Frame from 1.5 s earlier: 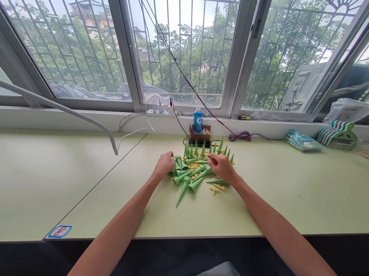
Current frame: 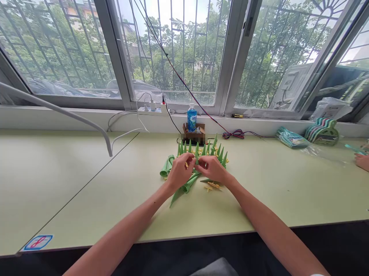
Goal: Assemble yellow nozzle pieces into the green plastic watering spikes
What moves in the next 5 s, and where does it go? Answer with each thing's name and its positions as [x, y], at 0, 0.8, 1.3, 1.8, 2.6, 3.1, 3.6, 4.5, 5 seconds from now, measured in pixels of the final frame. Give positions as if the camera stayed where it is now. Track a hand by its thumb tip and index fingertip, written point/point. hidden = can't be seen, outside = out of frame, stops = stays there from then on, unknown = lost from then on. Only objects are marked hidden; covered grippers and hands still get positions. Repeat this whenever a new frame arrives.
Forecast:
green plastic watering spike: [197, 156] [205, 151] [211, 145] [211, 146] [207, 149] [211, 146] [206, 150] stops
green plastic watering spike: [176, 195] [176, 195] [176, 195] [176, 195] [186, 181] [179, 176] [179, 176] hidden hidden
small yellow nozzle piece: hidden hidden hidden [188, 181] [191, 179] [197, 183] stops
left hand: [195, 160]/[196, 159] [196, 179]/[196, 179] [199, 173]/[198, 175] [191, 157]/[191, 158] [185, 183]/[188, 183] [194, 152]/[197, 152] [197, 150]/[198, 151] [194, 172]/[193, 175] [194, 171]/[197, 171]
right hand: [196, 166]/[201, 169] [203, 157]/[209, 160] [206, 152]/[211, 156] [206, 152]/[211, 158] [203, 155]/[209, 160] [206, 153]/[211, 158] [201, 157]/[207, 162] [193, 168]/[203, 175] [196, 162]/[205, 171]

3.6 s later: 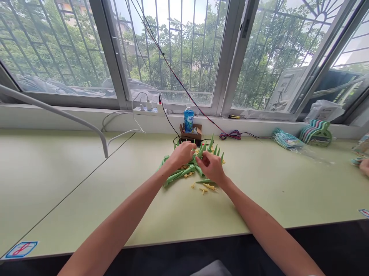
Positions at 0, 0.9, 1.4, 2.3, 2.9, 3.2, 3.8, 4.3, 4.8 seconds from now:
small yellow nozzle piece: hidden hidden [203, 191] [203, 191] [198, 184] [196, 176] [194, 170] [194, 167] [195, 166]
left hand: [193, 152]/[195, 153] [190, 174]/[189, 177] [190, 173]/[193, 173] [193, 174]/[189, 177] [191, 171]/[191, 171] [193, 172]/[190, 173] [191, 167]/[189, 169] [192, 168]/[189, 171] [192, 174]/[188, 175]
right hand: [197, 159]/[203, 164] [189, 170]/[199, 177] [191, 164]/[201, 173] [199, 184]/[205, 186] [203, 187]/[204, 190] [198, 178]/[199, 180] [195, 168]/[195, 172] [196, 167]/[194, 169] [197, 166]/[196, 168]

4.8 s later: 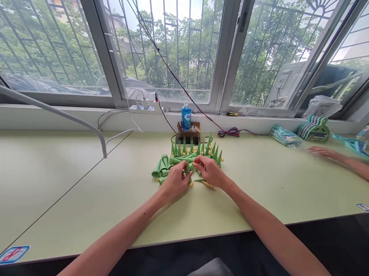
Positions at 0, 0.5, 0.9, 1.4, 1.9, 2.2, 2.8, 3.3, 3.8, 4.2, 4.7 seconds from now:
small yellow nozzle piece: [193, 164] [195, 162] [193, 164] [193, 164] [192, 164] [196, 159] [198, 158] [197, 159] [192, 165] stops
left hand: [191, 173]/[187, 174] [183, 160]/[186, 162] [186, 168]/[190, 170] [187, 167]/[188, 174] [187, 165]/[188, 172] [187, 163]/[189, 170] [194, 172]/[189, 178] [189, 163]/[186, 171] [188, 162]/[187, 169] [189, 162]/[187, 170] [191, 165]/[189, 171]
right hand: [195, 164]/[194, 166] [197, 161]/[196, 167] [196, 162]/[195, 168] [195, 162]/[195, 169] [193, 164]/[193, 167] [197, 159]/[196, 163] [199, 157]/[198, 160] [197, 159]/[197, 164] [193, 165]/[194, 170] stops

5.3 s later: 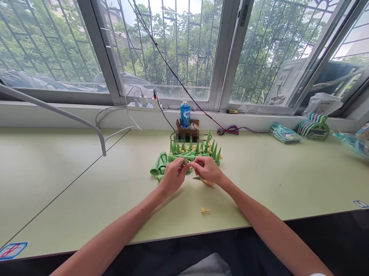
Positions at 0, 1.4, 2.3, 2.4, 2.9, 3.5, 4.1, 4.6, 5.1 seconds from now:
small yellow nozzle piece: [190, 164] [191, 176] [194, 179] [194, 179] [190, 181] stops
left hand: [190, 164]/[187, 170] [186, 160]/[180, 169] [187, 161]/[182, 169] [187, 161]/[182, 169] [186, 160]/[184, 166] [186, 160]/[186, 164] [188, 162]/[186, 169] [189, 163]/[191, 164] [187, 157]/[187, 157]
right hand: [191, 163]/[195, 169] [192, 176]/[191, 175] [198, 174]/[197, 177] [198, 174]/[197, 177] [195, 164]/[194, 167] [192, 163]/[188, 165] [192, 164]/[190, 167] [191, 162]/[192, 164] [193, 159]/[193, 161]

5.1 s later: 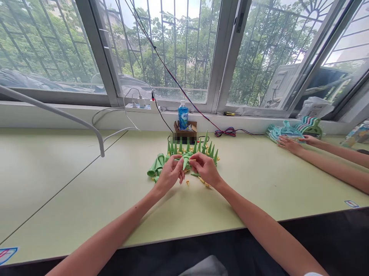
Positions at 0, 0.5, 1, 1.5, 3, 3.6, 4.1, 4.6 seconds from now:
left hand: [185, 159]/[185, 158] [188, 164]/[186, 159] [187, 167]/[187, 160] [187, 168]/[188, 162] [188, 168]/[185, 158] [184, 159]/[188, 176] [188, 161]/[189, 173] [190, 165]/[187, 173]

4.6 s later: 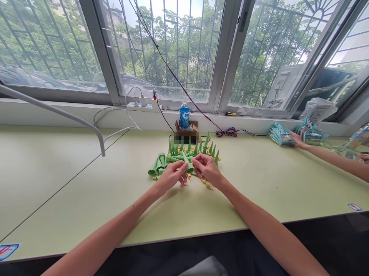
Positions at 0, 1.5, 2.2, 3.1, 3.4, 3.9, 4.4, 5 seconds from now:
left hand: [191, 165]/[188, 172] [192, 172]/[185, 174] [190, 171]/[190, 174] [188, 161]/[191, 165] [189, 163]/[188, 164] [190, 167]/[187, 163] [189, 164]/[186, 160] [188, 167]/[187, 165]

